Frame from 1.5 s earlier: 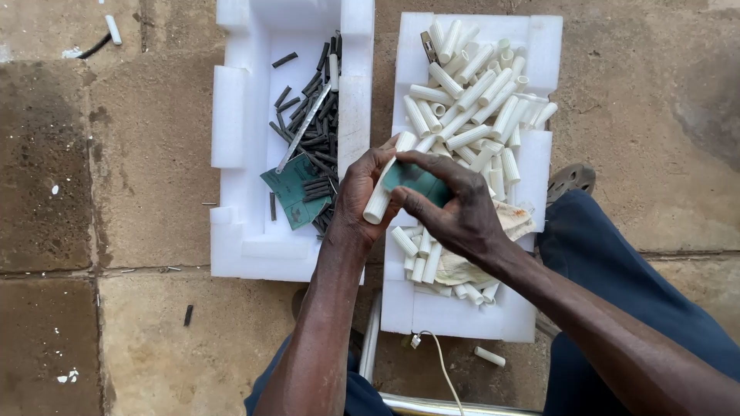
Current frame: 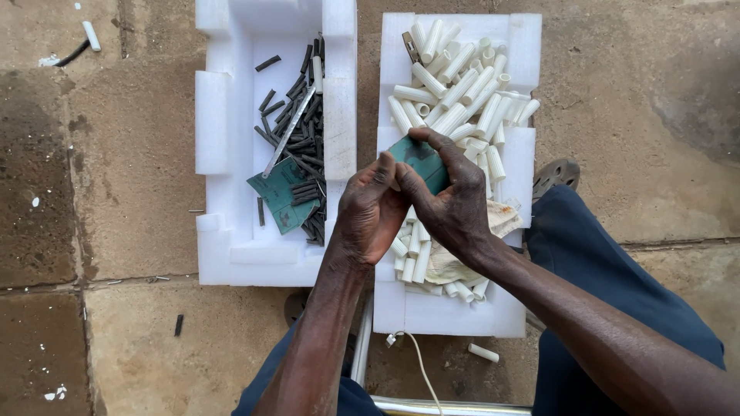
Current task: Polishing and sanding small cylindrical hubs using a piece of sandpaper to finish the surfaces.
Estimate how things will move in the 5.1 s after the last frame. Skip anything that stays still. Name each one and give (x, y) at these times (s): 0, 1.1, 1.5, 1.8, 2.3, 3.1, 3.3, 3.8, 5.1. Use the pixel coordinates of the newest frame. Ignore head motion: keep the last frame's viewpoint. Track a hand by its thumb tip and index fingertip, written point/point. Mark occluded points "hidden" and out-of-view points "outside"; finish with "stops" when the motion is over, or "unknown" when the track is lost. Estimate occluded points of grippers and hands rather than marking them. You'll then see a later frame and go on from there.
green sandpaper piece: (419, 164) (419, 159) (422, 153) (425, 149) (418, 141) (397, 168) (424, 148) (408, 162) (431, 140)
white cylindrical hub: hidden (405, 192) (410, 191) (408, 181) (411, 175) (406, 159) (394, 169) (396, 163) (428, 180)
left hand: (386, 159)/(408, 170) (373, 142)/(411, 131) (417, 152)/(412, 127) (412, 157)/(403, 132) (433, 167)/(429, 130) (353, 139)/(416, 124) (353, 144)/(414, 127) (345, 144)/(414, 124) (465, 202)/(415, 129)
right hand: (399, 160)/(412, 126) (396, 150)/(409, 150) (402, 148)/(414, 154) (406, 141)/(418, 145) (410, 142)/(417, 137) (384, 163)/(385, 129) (412, 140)/(411, 116) (393, 164)/(398, 128) (417, 150)/(425, 137)

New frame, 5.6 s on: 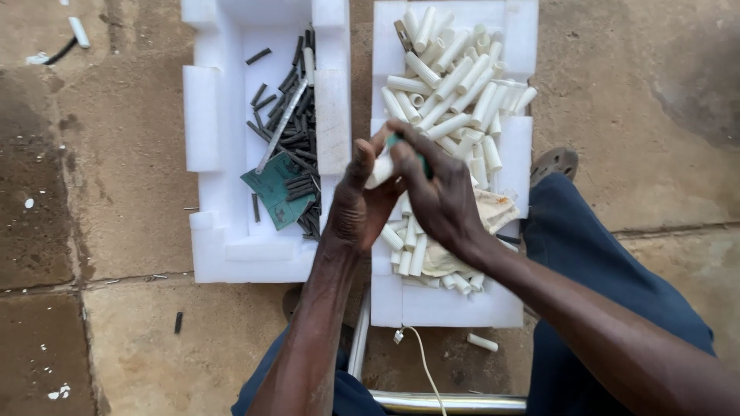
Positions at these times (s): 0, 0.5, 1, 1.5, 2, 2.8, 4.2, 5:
green sandpaper piece: (404, 150) (386, 164) (405, 126) (419, 111) (426, 127) (379, 164) (417, 129) (389, 155)
white cylindrical hub: (383, 169) (393, 157) (389, 161) (378, 151) (429, 172) hidden (401, 156) (405, 148)
left hand: (359, 144)/(404, 118) (351, 142)/(392, 120) (351, 137)/(396, 114) (314, 131)/(394, 109) (458, 204)/(410, 130) (403, 190)/(376, 114) (375, 156)/(409, 114) (354, 151)/(408, 117)
right hand: (399, 142)/(389, 114) (385, 170)/(377, 141) (412, 131)/(405, 114) (419, 113)/(416, 106) (402, 139)/(407, 124) (387, 142)/(369, 140) (429, 126)/(412, 109) (401, 149)/(385, 121)

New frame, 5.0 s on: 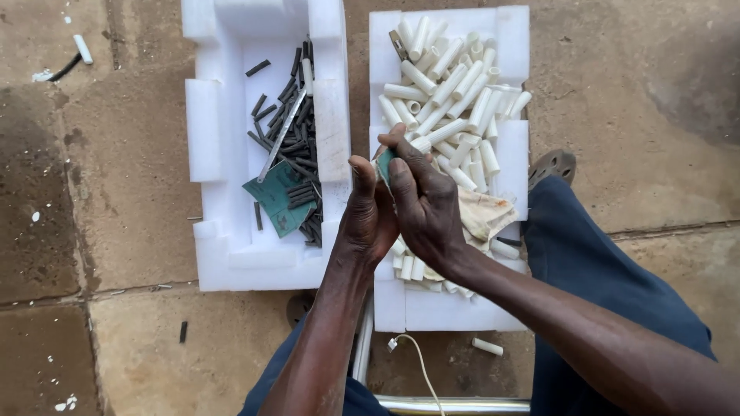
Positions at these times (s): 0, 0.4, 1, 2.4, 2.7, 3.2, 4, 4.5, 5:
green sandpaper piece: (386, 164) (435, 158) (418, 150) (407, 158) (421, 149) (398, 141) (388, 141) (393, 135) (383, 157)
white cylindrical hub: (402, 156) (408, 159) (395, 159) (388, 159) (397, 154) (393, 157) (379, 151) (382, 150) (395, 146)
left hand: (352, 161)/(404, 126) (393, 179)/(413, 116) (372, 164)/(384, 125) (362, 154)/(393, 120) (382, 163)/(399, 120) (383, 156)/(397, 122) (355, 149)/(382, 119) (361, 148)/(385, 116) (361, 150)/(388, 121)
right hand: (398, 158)/(382, 131) (421, 122)/(419, 115) (408, 127)/(403, 121) (420, 135)/(406, 130) (424, 120)/(414, 157) (411, 133)/(399, 123) (397, 161)/(392, 128) (404, 153)/(398, 120) (383, 189)/(379, 143)

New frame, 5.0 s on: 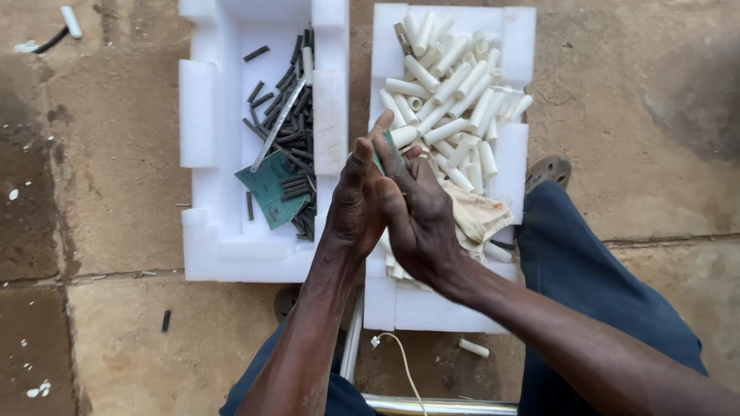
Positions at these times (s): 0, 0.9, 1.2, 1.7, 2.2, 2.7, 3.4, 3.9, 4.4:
green sandpaper piece: (384, 150) (401, 126) (382, 144) (380, 147) (399, 136) (418, 126) (399, 135) (383, 143) (385, 137)
white cylindrical hub: (397, 140) (393, 148) (393, 147) (391, 143) (390, 148) (416, 165) (377, 147) stops
left hand: (362, 142)/(390, 114) (383, 141)/(403, 118) (364, 139)/(394, 121) (365, 140)/(384, 119) (376, 133)/(404, 125) (451, 170)/(411, 127) (382, 148)/(368, 111) (350, 141)/(377, 111) (348, 137)/(381, 119)
right hand: (382, 183)/(380, 135) (409, 133)/(400, 114) (394, 166)/(389, 127) (393, 171)/(388, 132) (403, 145)/(399, 116) (406, 132)/(405, 115) (391, 152)/(384, 133) (388, 165)/(384, 123) (387, 155)/(385, 112)

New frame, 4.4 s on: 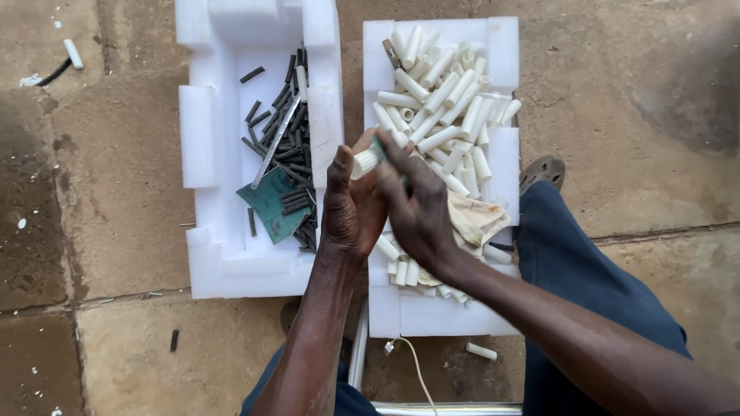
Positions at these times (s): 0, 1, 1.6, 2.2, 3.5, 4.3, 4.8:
green sandpaper piece: (378, 150) (389, 137) (371, 157) (378, 162) (384, 140) (393, 136) (387, 154)
white cylindrical hub: (371, 157) (399, 171) (383, 153) (369, 151) (383, 161) (390, 153) (378, 155)
left hand: (343, 152)/(375, 132) (411, 182)/(380, 136) (353, 149)/(391, 135) (354, 146)/(390, 131) (372, 153)/(376, 121) (375, 143)/(392, 124) (358, 149)/(390, 128)
right hand: (381, 167)/(377, 126) (396, 137)/(384, 145) (379, 172)/(371, 129) (384, 155)/(380, 122) (401, 151)/(382, 134) (411, 144)/(393, 124) (398, 168)/(388, 135)

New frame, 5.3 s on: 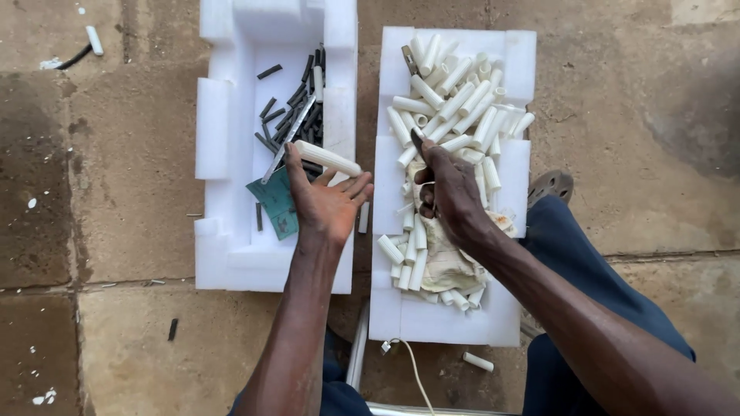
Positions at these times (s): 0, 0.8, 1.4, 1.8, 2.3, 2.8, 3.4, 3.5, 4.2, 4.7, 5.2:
green sandpaper piece: (416, 141) (457, 106) (438, 112) (427, 119) (380, 160) (388, 168) (389, 170) (394, 163) (364, 191) (360, 203) (368, 190)
white cylindrical hub: (327, 158) (251, 133) stops
white cylindrical hub: hidden hidden (376, 238) (384, 200) (362, 176) (364, 180) (364, 190) (364, 188) (346, 186) (360, 177) hidden
left hand: (286, 148)/(334, 167) (387, 235)/(372, 230) (391, 247)/(376, 241) (386, 190)/(389, 182) (336, 146)/(376, 148) (328, 141)/(363, 135) (319, 148)/(346, 131) (318, 153)/(346, 133) (295, 153)/(358, 151) (305, 153)/(371, 156) (301, 151)/(359, 140)
right hand: (425, 140)/(414, 147) (466, 112)/(453, 129) (448, 116)/(435, 121) (439, 124)/(428, 125) (384, 171)/(381, 141) (381, 181)/(380, 150) (383, 182)/(381, 153) (394, 162)/(383, 139) (358, 198)/(351, 166) (359, 217)/(355, 180) (367, 211)/(361, 174)

